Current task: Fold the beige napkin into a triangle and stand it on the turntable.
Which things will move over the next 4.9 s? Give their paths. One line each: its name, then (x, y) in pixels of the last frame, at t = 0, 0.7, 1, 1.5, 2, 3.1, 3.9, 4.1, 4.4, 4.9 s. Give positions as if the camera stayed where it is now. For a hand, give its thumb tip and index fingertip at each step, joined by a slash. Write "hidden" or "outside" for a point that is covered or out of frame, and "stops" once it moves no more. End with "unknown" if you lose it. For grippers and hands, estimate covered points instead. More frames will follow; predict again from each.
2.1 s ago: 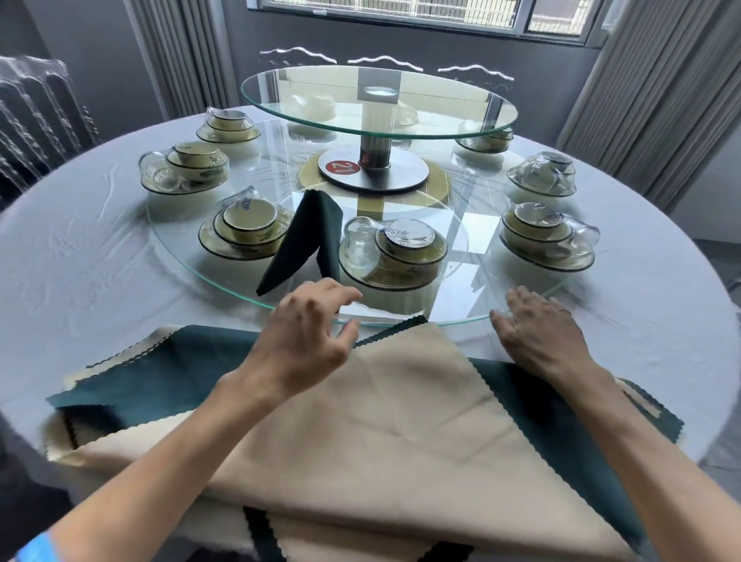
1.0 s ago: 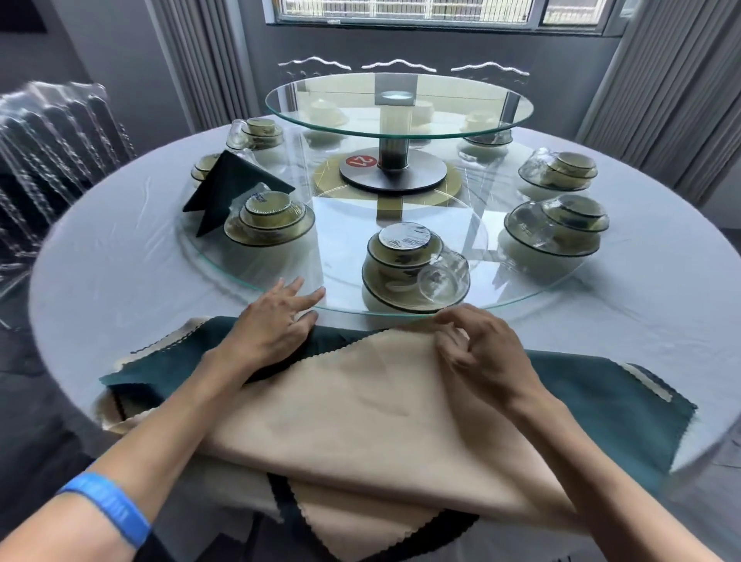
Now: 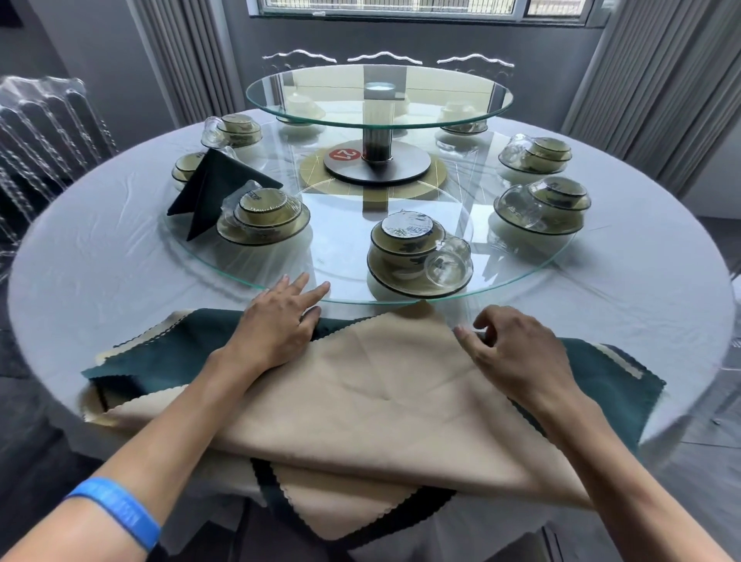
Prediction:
beige napkin: (376, 400) (382, 398) (393, 284) (379, 303) (379, 303) (399, 301) (403, 307) (401, 306) (400, 298) (404, 328)
stack of green and beige napkins: (591, 382) (228, 346) (375, 421) (381, 412) (381, 412) (428, 447) (259, 246) stops
left hand: (317, 306)/(327, 279) (279, 442)/(307, 376) (276, 246)/(315, 234) (345, 350)/(355, 337) (283, 496)/(344, 462) (395, 453)/(379, 469) (386, 436)/(387, 445) (393, 448)/(395, 428) (342, 408)/(352, 413) (337, 416)/(321, 444)
right hand: (455, 328)/(477, 333) (479, 376)/(504, 390) (485, 196)/(494, 208) (445, 317)/(437, 307) (462, 402)/(454, 390) (581, 409)/(547, 401) (504, 426)/(499, 437) (506, 409)/(503, 424) (514, 426)/(508, 407) (540, 424)/(519, 419)

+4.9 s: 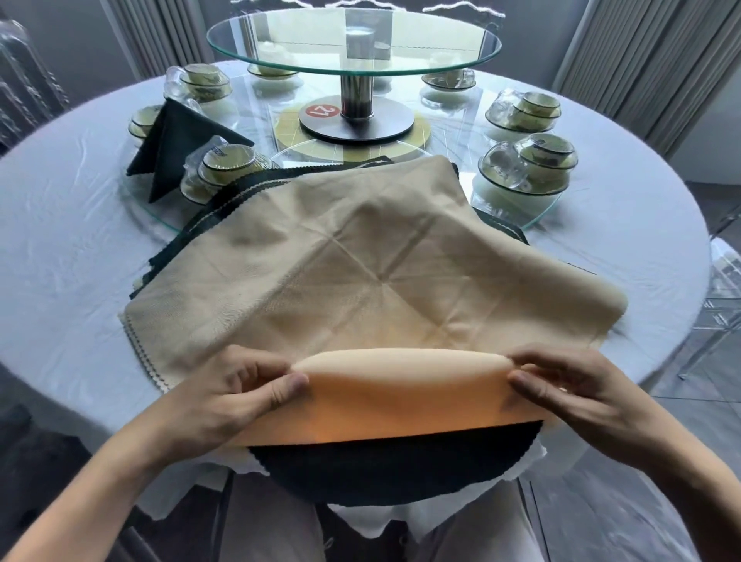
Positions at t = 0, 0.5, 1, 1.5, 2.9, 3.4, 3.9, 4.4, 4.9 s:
beige napkin: (382, 290) (378, 300) (380, 299) (382, 299) (379, 297) (370, 303) (366, 301) (373, 277) (387, 277)
left hand: (309, 379)/(295, 409) (347, 422)/(357, 410) (356, 421)/(349, 391) (368, 404)/(366, 376) (367, 401)/(368, 377) (364, 406)/(350, 436) (350, 343)/(362, 322) (307, 369)/(337, 324) (305, 323)/(332, 310)
right hand: (517, 381)/(497, 376) (499, 398)/(487, 404) (500, 398)/(489, 420) (452, 386)/(434, 369) (449, 391)/(443, 403) (451, 376)/(455, 385) (431, 370)/(437, 388) (469, 256)/(494, 249) (511, 338)/(493, 312)

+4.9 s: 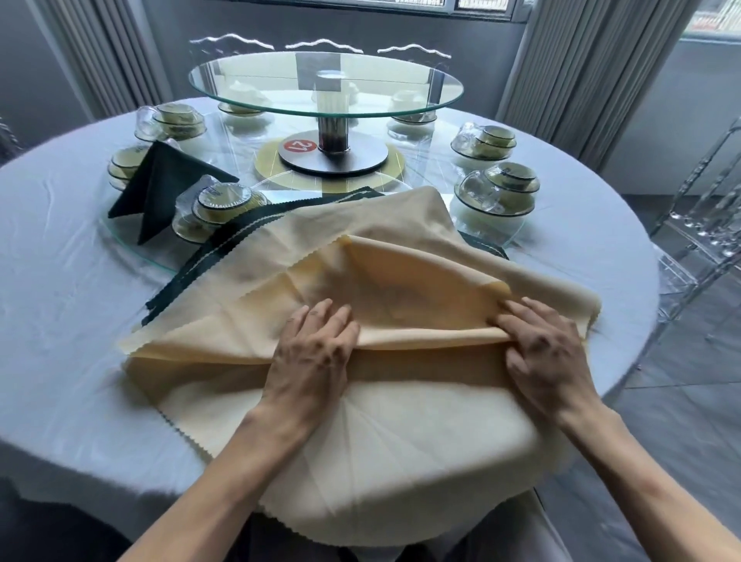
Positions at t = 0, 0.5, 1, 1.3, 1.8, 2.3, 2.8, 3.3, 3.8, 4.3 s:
beige napkin: (388, 301) (379, 368) (372, 360) (367, 348) (356, 335) (355, 325) (366, 337) (369, 333) (369, 336) (372, 331)
left hand: (322, 353)/(344, 338) (373, 456)/(362, 432) (354, 436)/(346, 388) (361, 422)/(352, 365) (370, 439)/(353, 391) (354, 434)/(357, 385) (371, 440)/(360, 402) (365, 433)/(361, 390) stops
right hand: (515, 348)/(493, 325) (539, 418)/(492, 407) (446, 334)/(442, 319) (435, 313)/(425, 291) (405, 254)/(401, 231) (400, 250)/(399, 225) (404, 393)/(400, 367) (400, 418)/(405, 377) (496, 389)/(502, 355) (384, 413)/(387, 375)

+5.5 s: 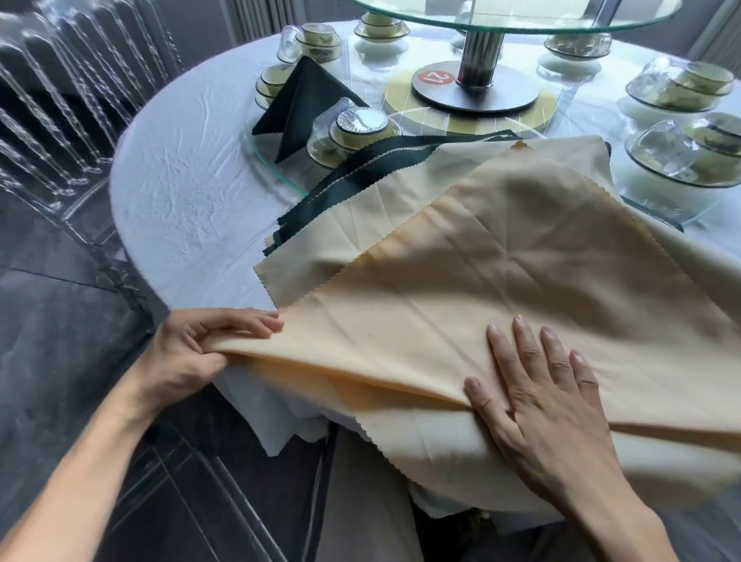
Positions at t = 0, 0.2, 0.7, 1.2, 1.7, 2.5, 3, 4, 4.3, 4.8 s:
beige napkin: (492, 295) (494, 293) (517, 296) (520, 315) (524, 315) (516, 312) (512, 316) (520, 313) (523, 318) (532, 329)
left hand: (228, 367)/(272, 342) (250, 318)/(251, 310) unknown
right hand: (477, 375)/(499, 336) (481, 379)/(499, 334) (449, 406)/(449, 378) (493, 400)/(498, 375) (493, 395)/(483, 375) (481, 405)/(485, 351) (481, 390)/(487, 350) (478, 399)/(490, 348) (481, 447)/(494, 379) (576, 481)/(537, 399)

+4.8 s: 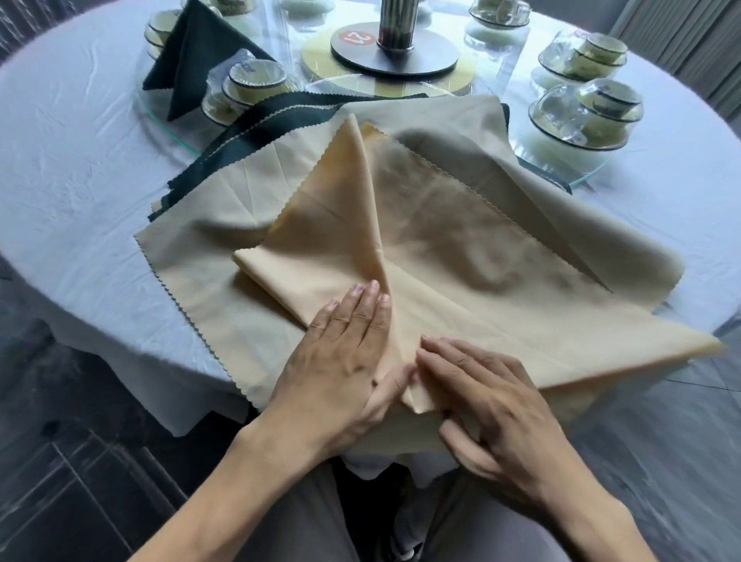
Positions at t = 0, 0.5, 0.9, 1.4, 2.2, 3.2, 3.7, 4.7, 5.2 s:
beige napkin: (417, 284) (418, 278) (410, 262) (379, 259) (366, 289) (376, 296) (368, 285) (416, 309) (417, 336)
left hand: (404, 360)/(378, 303) (427, 392)/(380, 303) (432, 400)/(380, 301) (412, 401)/(428, 311) (334, 420)/(388, 364) (315, 407)/(358, 327) (330, 398)/(372, 350) (421, 178)/(430, 180) (369, 273)/(371, 268)
right hand: (448, 422)/(421, 351) (673, 310)/(663, 309) (509, 128)/(503, 123) (392, 139)/(382, 143) (394, 172)/(387, 167) (452, 358)/(454, 293) (405, 403)/(387, 339) (550, 266)/(528, 264) (494, 283)/(486, 287)

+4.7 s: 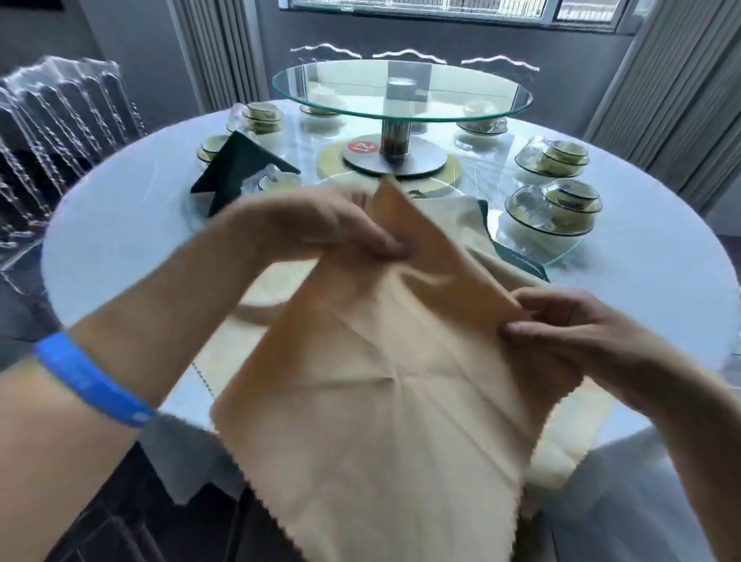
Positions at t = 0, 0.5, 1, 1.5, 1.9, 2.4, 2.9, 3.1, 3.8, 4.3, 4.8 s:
beige napkin: (394, 377) (404, 403) (397, 370) (400, 398) (398, 408) (406, 417) (410, 396) (413, 390) (405, 376) (409, 376) (402, 380)
left hand: (396, 272)/(404, 273) (361, 345)/(365, 340) (333, 327)/(343, 319) (315, 352)/(321, 343) (272, 366)/(284, 359) (392, 370)/(382, 362) (402, 418)/(389, 379) (423, 420)/(399, 376) (417, 446)/(406, 396) (410, 439)/(409, 362) (339, 344)/(333, 309)
right hand: (501, 341)/(485, 340) (473, 354)/(466, 358) (464, 319)/(464, 321) (500, 372)/(485, 365) (489, 399)/(473, 394) (414, 373)/(426, 361) (441, 409)/(426, 373) (427, 406)/(426, 369) (419, 382)/(415, 344) (412, 421)/(408, 378) (395, 429)/(398, 389)

